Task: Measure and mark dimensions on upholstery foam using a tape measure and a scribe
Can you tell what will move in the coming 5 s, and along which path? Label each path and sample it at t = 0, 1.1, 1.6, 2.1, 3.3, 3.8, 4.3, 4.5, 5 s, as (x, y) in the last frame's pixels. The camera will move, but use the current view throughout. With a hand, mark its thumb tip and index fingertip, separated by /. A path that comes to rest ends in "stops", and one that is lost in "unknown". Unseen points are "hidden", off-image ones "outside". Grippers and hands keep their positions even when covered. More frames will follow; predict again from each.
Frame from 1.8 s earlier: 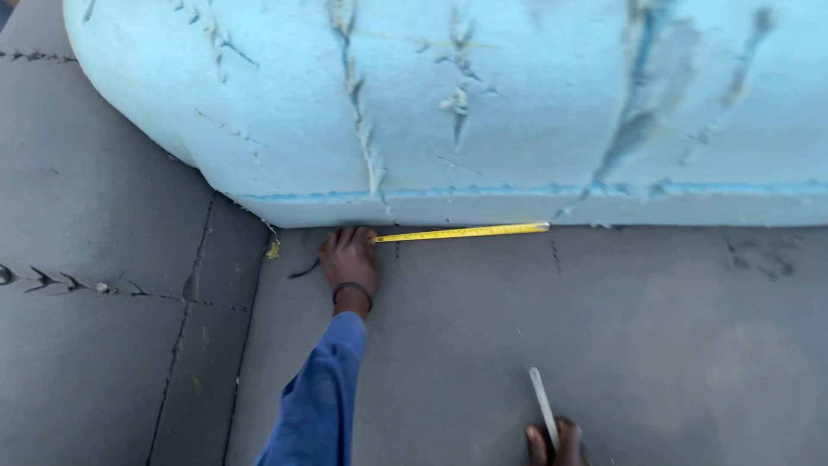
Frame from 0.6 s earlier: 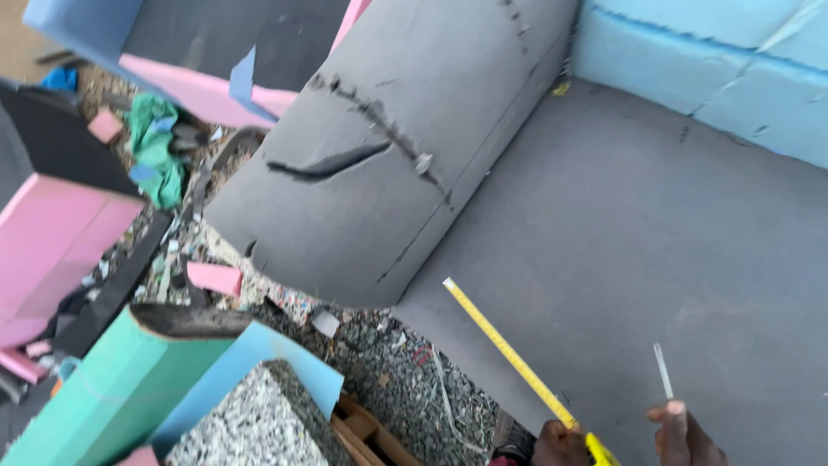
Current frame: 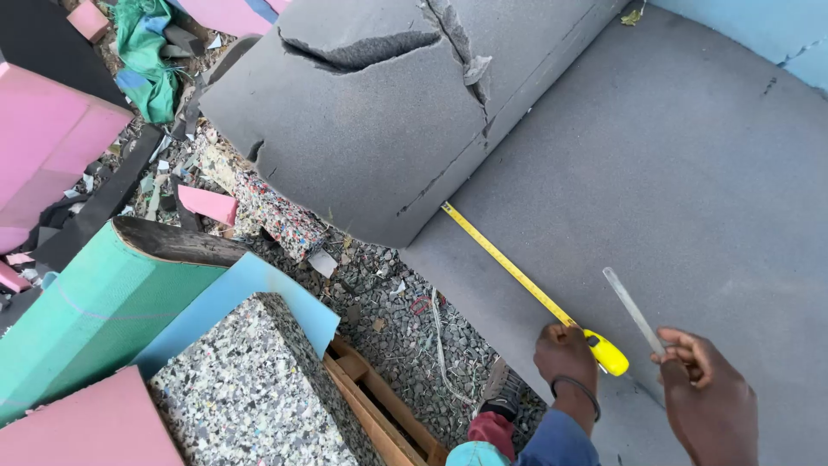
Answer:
yellow tape measure: (604, 352) (587, 336) (584, 328) (577, 329) (545, 311) (560, 329) (577, 351) (597, 334) (802, 256)
thin metal scribe blade with wrapped handle: (649, 334) hidden hidden hidden hidden hidden (659, 347) (689, 303) (804, 235)
left hand: (571, 326)/(577, 335) (564, 322)/(565, 322) (560, 315)/(566, 322) (573, 344)/(556, 328) (559, 286)/(554, 286) unknown

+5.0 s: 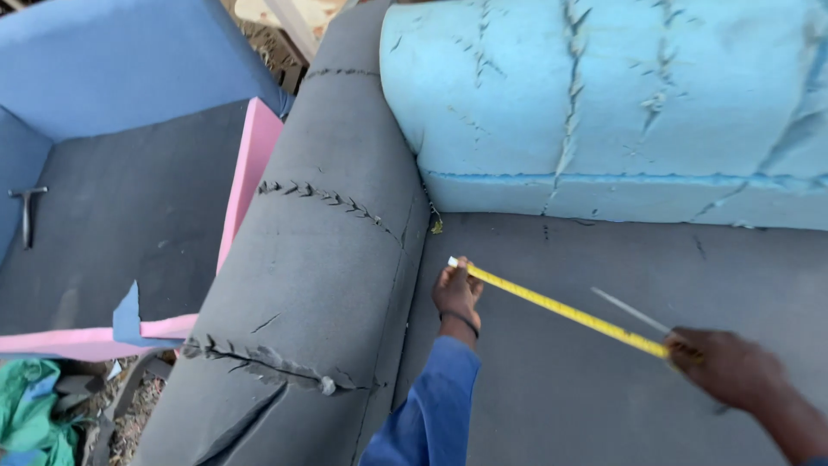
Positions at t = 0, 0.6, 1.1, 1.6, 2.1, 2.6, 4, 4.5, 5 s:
yellow tape measure: (662, 351) (616, 238) (594, 228) (598, 231) (596, 231) (632, 315) outside outside outside
thin metal scribe blade with wrapped handle: (653, 324) (613, 232) (598, 223) (599, 227) (598, 226) (628, 305) outside outside outside
left hand: (463, 260)/(467, 264) (502, 273)/(467, 251) (501, 270)/(466, 249) (500, 270)/(466, 248) (501, 270)/(466, 249) (496, 293)/(465, 267) outside outside outside
right hand: (670, 349)/(669, 348) (618, 236)/(623, 231) (598, 225)/(601, 223) (600, 229)/(604, 224) (600, 229)/(609, 229) (640, 317)/(646, 326) outside outside outside

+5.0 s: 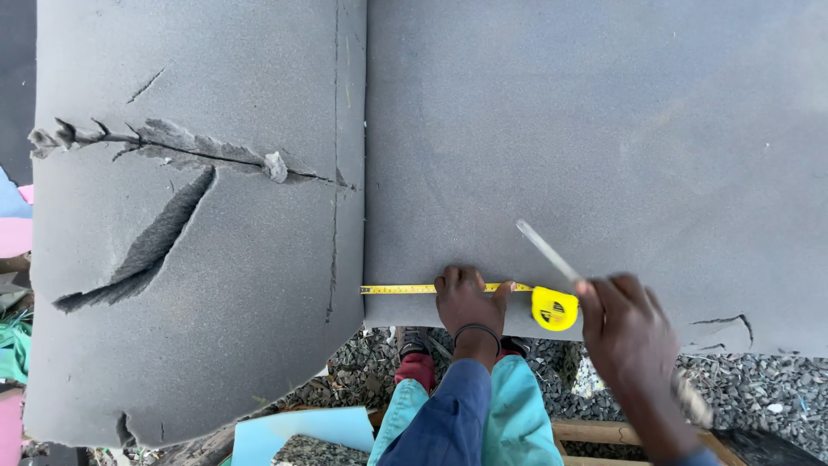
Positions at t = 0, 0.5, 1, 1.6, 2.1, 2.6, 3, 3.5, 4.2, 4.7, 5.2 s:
yellow tape measure: (554, 308) (549, 309) (548, 310) (545, 310) (547, 307) (533, 308) (605, 194) (607, 109) (641, 120) stops
thin metal scribe blade with wrapped handle: (573, 276) (532, 360) (530, 356) (527, 346) (526, 346) (526, 285) (602, 186) (607, 99) (574, 159) (558, 163) (546, 196)
left hand: (512, 286)/(483, 286) (512, 284)/(485, 284) (513, 284)/(485, 285) (511, 284)/(500, 273) (498, 283)/(503, 279) (503, 306)/(503, 298) (525, 192)/(544, 185) (478, 122)/(493, 124) (476, 122)/(494, 123) (489, 119)/(496, 123) (494, 120)/(499, 122)
right hand: (580, 288)/(585, 290) (529, 374)/(535, 362) (532, 368)/(534, 359) (531, 362)/(532, 364) (530, 369)/(531, 368) (515, 315)/(528, 278) (615, 196)/(605, 183) (618, 97)/(608, 100) (580, 165)/(577, 167) (564, 172)/(560, 146) (540, 166)/(532, 136)

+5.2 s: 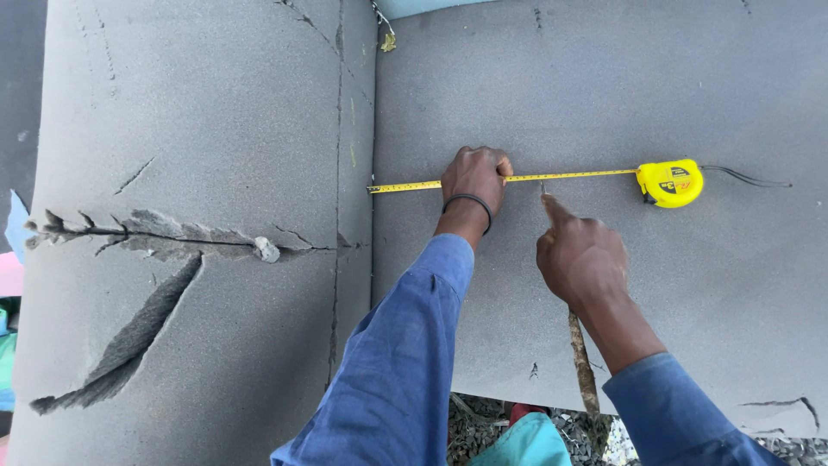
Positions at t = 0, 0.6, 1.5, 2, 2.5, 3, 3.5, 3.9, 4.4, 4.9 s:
yellow tape measure: (669, 183) (670, 182) (671, 183) (600, 196) (546, 260) (550, 269) (549, 306) (527, 274) (505, 246) (524, 187)
thin metal scribe blade with wrapped handle: (563, 265) (569, 273) (574, 267) (596, 188) (571, 249) (549, 248) (584, 257) (582, 281) (665, 269) (748, 239)
left hand: (505, 180)/(511, 183) (506, 178)/(509, 182) (506, 175)/(505, 183) (499, 202)/(511, 203) (515, 246)/(516, 243) (535, 255)/(537, 255) (562, 262)/(525, 230) (536, 266)/(539, 257) (511, 246)/(514, 241) (520, 185)/(528, 190)
right hand: (555, 235)/(546, 200) (558, 239)/(544, 209) (561, 227)/(550, 199) (588, 204)/(586, 178) (544, 261)/(545, 231) (540, 267)/(539, 244) (561, 258)/(555, 269) (548, 267)/(541, 279) (630, 238)/(625, 241) (686, 238)/(708, 260)

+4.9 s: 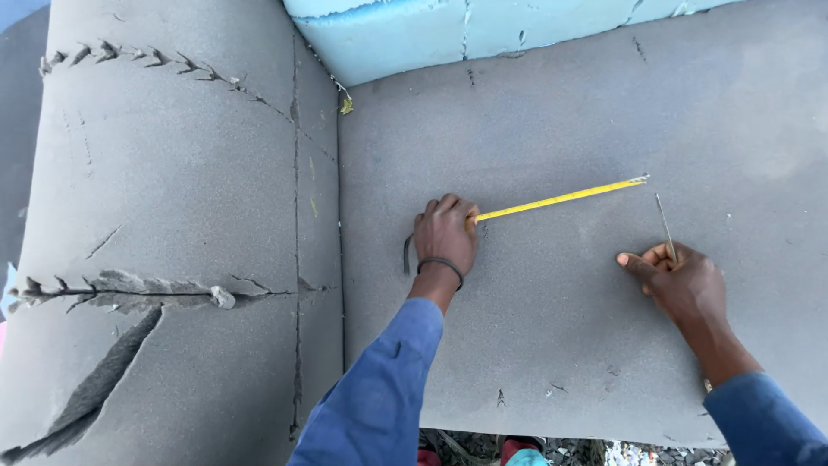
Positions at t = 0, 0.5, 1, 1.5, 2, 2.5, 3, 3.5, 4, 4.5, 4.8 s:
thin metal scribe blade with wrapped handle: (673, 251) (671, 252) (671, 209) (653, 194) (661, 190) (679, 189) (668, 195) (674, 192) (718, 197) (721, 241) (717, 241)
right hand: (621, 255)/(644, 273) (623, 253)/(646, 274) (647, 218)/(649, 183) (649, 196)/(636, 205) (655, 198)/(642, 204) (671, 195)/(659, 201) (659, 199)/(648, 204) (665, 196)/(652, 203) (732, 208)/(711, 226) (742, 259)/(714, 225) (729, 254)/(714, 217)

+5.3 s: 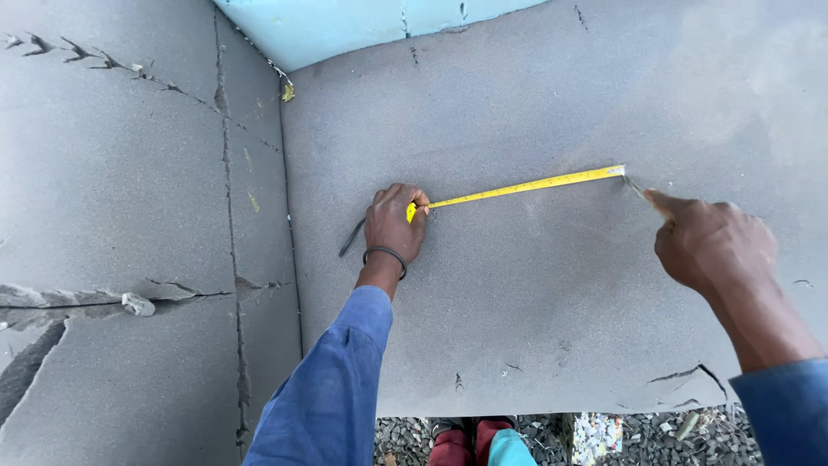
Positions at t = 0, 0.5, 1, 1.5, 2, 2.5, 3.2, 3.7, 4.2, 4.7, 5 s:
yellow tape measure: (411, 211) (412, 211) (413, 212) (412, 212) (415, 246) (435, 392) stops
thin metal scribe blade with wrapped handle: (656, 206) (658, 198) (662, 190) (688, 274) (715, 282) (728, 373) (695, 395) (691, 406) (677, 403) (675, 399) (681, 429)
left hand: (423, 209)/(424, 210) (423, 208)/(427, 207) (424, 209)/(427, 207) (424, 208)/(425, 208) (434, 235)/(429, 244) (449, 383)/(452, 381) stops
right hand: (677, 215)/(647, 187) (683, 198)/(648, 174) (687, 196)/(650, 167) (674, 284)/(682, 292) (699, 283)/(677, 294) (722, 382)/(706, 380) (692, 404)/(685, 384) (691, 418)/(675, 405) (687, 426)/(671, 420) (685, 420)/(670, 407) (690, 450)/(676, 437)

